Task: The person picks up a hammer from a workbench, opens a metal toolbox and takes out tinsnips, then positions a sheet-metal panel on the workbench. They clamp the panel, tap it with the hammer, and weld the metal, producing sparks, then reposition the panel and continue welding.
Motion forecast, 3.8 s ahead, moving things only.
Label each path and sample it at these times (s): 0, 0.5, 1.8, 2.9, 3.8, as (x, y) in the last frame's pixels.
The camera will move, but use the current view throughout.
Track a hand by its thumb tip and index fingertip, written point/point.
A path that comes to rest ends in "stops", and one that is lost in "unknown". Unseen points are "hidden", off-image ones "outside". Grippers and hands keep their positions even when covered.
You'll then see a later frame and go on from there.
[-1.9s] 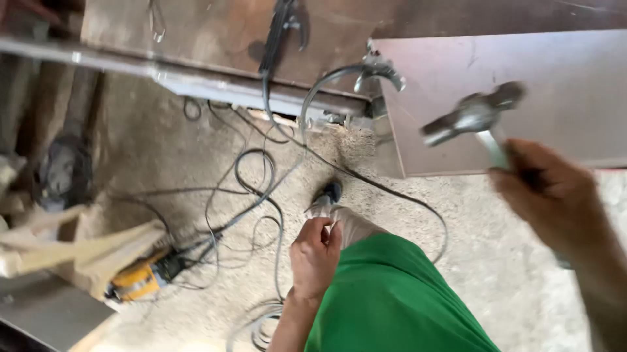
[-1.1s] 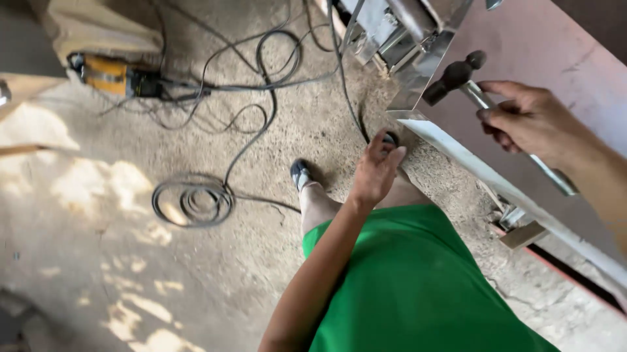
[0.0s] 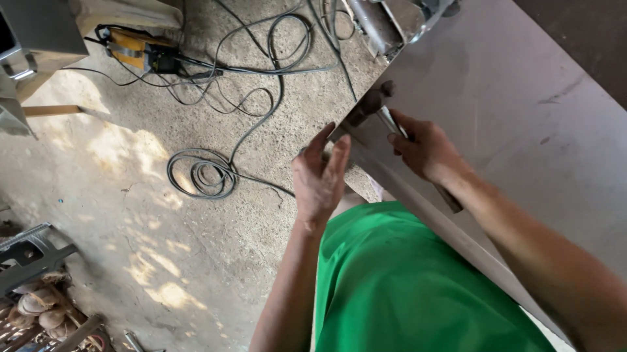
ball-peen hammer with steel handle: (404, 137) (411, 135) (412, 133) (286, 216) outside
metal toolbox with hinged lid: (39, 34) (39, 34) (39, 34) (39, 34) outside
left hand: (345, 137)/(338, 129) (343, 128)/(320, 148) (330, 133)/(332, 149) (235, 191)/(231, 196) outside
right hand: (392, 137)/(394, 117) (401, 127)/(395, 108) (393, 127)/(381, 130) (354, 119)/(331, 125) (70, 55)/(92, 67)

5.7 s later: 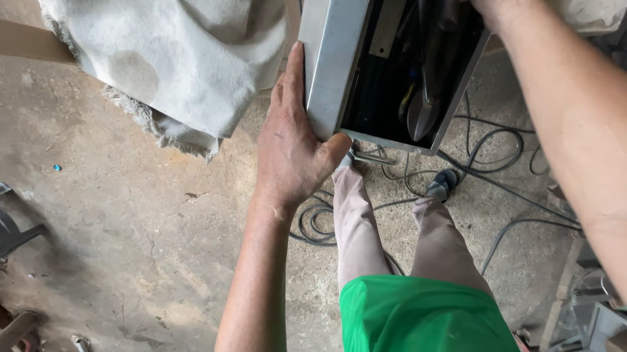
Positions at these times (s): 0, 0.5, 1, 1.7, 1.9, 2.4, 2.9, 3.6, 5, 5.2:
metal toolbox with hinged lid: (387, 64) (388, 75) (378, 75) (390, 35) (391, 34) (395, 33) (408, 18) outside (349, 41) (350, 41)
large green-handled tinsnips: (431, 64) (431, 64) (405, 63) (426, 13) (426, 12) outside outside outside (550, 114) (546, 115)
left hand: (339, 138)/(292, 46) (338, 138)/(295, 48) (343, 137)/(304, 41) (340, 138)/(306, 39) (345, 138)/(305, 40) (353, 135)/(311, 36) (350, 137)/(312, 36) (337, 144)/(313, 44) (242, 60)/(233, 88) (250, 60)/(240, 85)

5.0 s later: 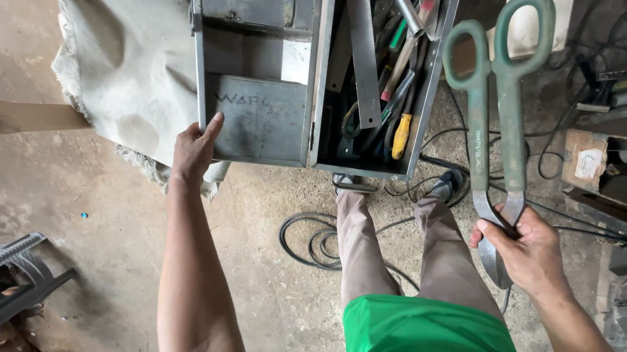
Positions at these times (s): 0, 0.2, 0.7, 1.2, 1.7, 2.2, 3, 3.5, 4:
metal toolbox with hinged lid: (321, 83) (323, 82) (319, 95) (322, 80) stops
flat steel square ruler: (363, 61) (363, 61) (363, 61) (362, 36) (437, 27) (431, 30) (456, 10) (446, 37) (434, 58)
left hand: (220, 116)/(217, 139) (228, 115)/(225, 135) (232, 111)/(228, 130) (380, 84)/(348, 88) (411, 107)/(404, 98) (386, 78)/(368, 66) (427, 70)/(418, 54) (427, 91)/(400, 67) (396, 107)/(371, 111)
right hand: (483, 227)/(486, 218) (486, 232)/(489, 221) (493, 233)/(498, 221) (488, 232)/(493, 222) (487, 230)/(490, 221) (480, 230)/(483, 223) (477, 230)/(477, 226) (472, 229)/(474, 220) (471, 229)/(473, 221)

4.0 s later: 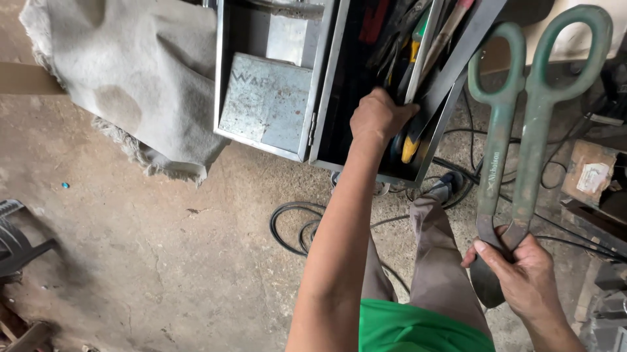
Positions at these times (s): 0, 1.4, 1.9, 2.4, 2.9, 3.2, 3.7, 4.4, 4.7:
large green-handled tinsnips: (514, 152) (511, 150) (505, 154) (503, 150) (492, 159) (491, 167) (487, 159) (441, 183) (426, 183)
flat steel square ruler: (462, 54) (361, 80) (368, 36) (378, 17) outside outside (449, 52) stops
left hand: (412, 105)/(384, 106) (342, 88)/(330, 64) (380, 71)/(350, 39) (401, 101)/(354, 57) (400, 85)/(375, 64) (424, 93)/(415, 81) (386, 152)/(377, 146) outside outside
right hand: (481, 250)/(484, 241) (479, 247)/(484, 236) (468, 247)/(470, 235) (465, 244)/(470, 235) (455, 247)/(459, 239) (457, 248)/(462, 243) (455, 246)/(457, 239) (399, 254)/(408, 251) (390, 251)/(400, 244)

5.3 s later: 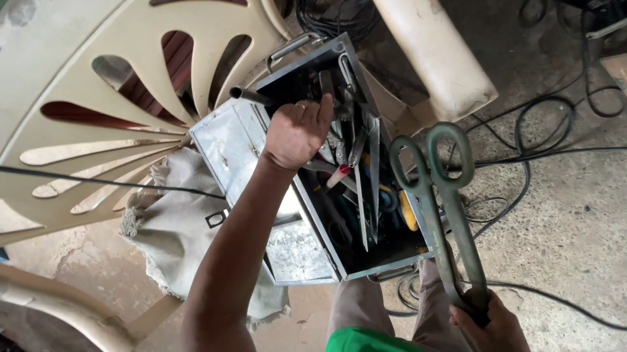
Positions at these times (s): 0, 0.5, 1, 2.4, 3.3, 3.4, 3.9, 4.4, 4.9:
large green-handled tinsnips: (451, 230) (445, 225) (442, 240) (447, 215) (461, 224) (455, 225) (359, 144) (352, 148) (352, 148)
hammer with yellow and black handle: hidden hidden hidden (270, 271) (306, 193) (291, 206) (268, 174) (353, 268) (518, 333)
left hand: (323, 102)/(325, 93) (313, 78)/(303, 93) (322, 55)/(332, 77) (215, 207)/(240, 216) (293, 133)/(306, 146) (278, 146)/(292, 158) (274, 107)/(277, 131) (320, 231)/(347, 237) (259, 230)/(250, 239)
right hand: (455, 316)/(462, 303) (447, 313)/(452, 303) (439, 314)/(445, 300) (449, 323)/(458, 314) (465, 332)/(471, 323) (467, 325)/(474, 316) (379, 232)/(385, 225) (356, 270)/(364, 272) (493, 320)/(499, 334)

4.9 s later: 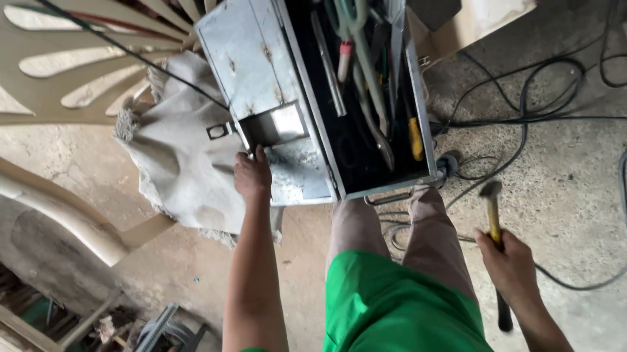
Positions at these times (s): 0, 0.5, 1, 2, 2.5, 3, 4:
metal toolbox with hinged lid: (313, 98) (317, 109) (423, 91) outside outside outside hidden
hammer with yellow and black handle: (498, 249) (529, 310) (547, 315) outside outside outside outside
left hand: (260, 150)/(250, 160) (226, 171)/(222, 174) (395, 117)/(394, 100) (625, 171)/(613, 165) outside outside outside
right hand: (478, 238)/(480, 252) (512, 293)/(515, 311) (534, 293)/(531, 308) outside unknown

